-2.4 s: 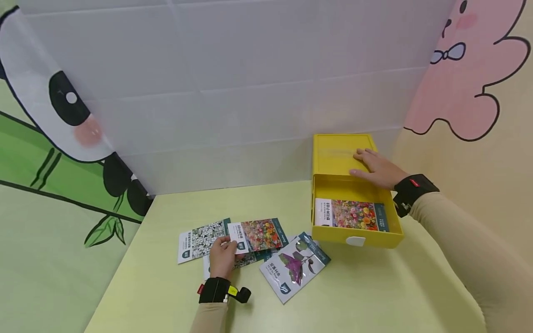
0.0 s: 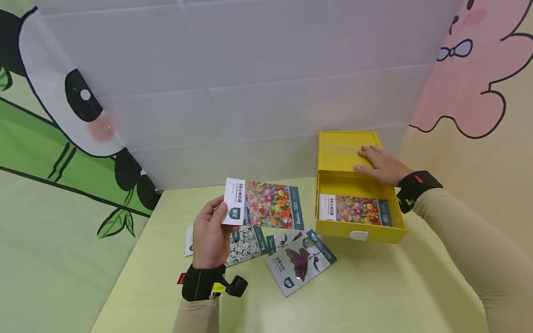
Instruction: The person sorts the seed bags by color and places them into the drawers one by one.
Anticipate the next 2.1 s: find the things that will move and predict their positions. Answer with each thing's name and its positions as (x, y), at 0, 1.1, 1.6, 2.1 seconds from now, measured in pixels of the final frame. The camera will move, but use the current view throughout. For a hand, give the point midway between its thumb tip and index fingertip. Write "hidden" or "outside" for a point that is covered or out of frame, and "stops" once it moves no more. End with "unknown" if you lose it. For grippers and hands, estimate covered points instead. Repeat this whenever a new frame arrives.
multicolored flower seed packet: (264, 204) (284, 189) (293, 185) (305, 189)
left hand: (219, 198) (243, 177) (257, 172) (272, 175)

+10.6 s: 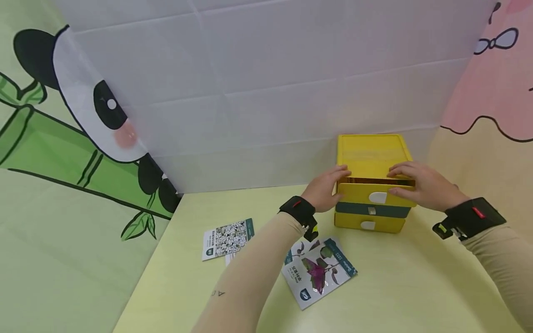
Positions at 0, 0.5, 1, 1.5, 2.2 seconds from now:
right hand: (381, 186) (382, 184) (381, 183) (382, 183) (374, 176)

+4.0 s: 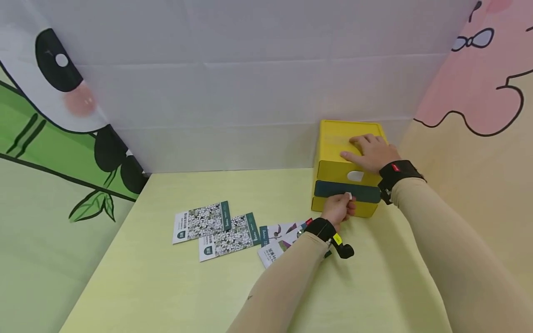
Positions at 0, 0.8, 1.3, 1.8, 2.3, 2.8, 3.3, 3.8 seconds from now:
dark teal drawer: (347, 191) (350, 194) (351, 200) (353, 205) (353, 209) (353, 215) (353, 218) (354, 220)
left hand: (344, 197) (344, 202) (345, 212) (348, 223) (347, 233) (346, 243) (347, 250) (348, 253)

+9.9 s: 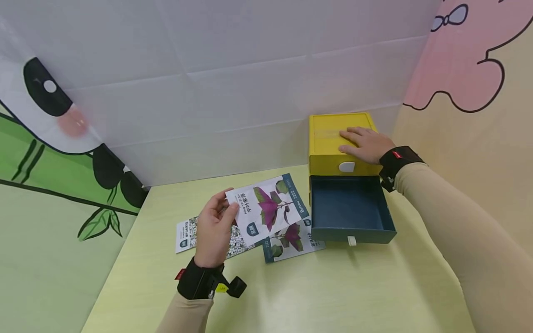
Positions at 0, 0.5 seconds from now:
purple lotus seed packet: (267, 209) (280, 204)
left hand: (228, 196) (242, 188)

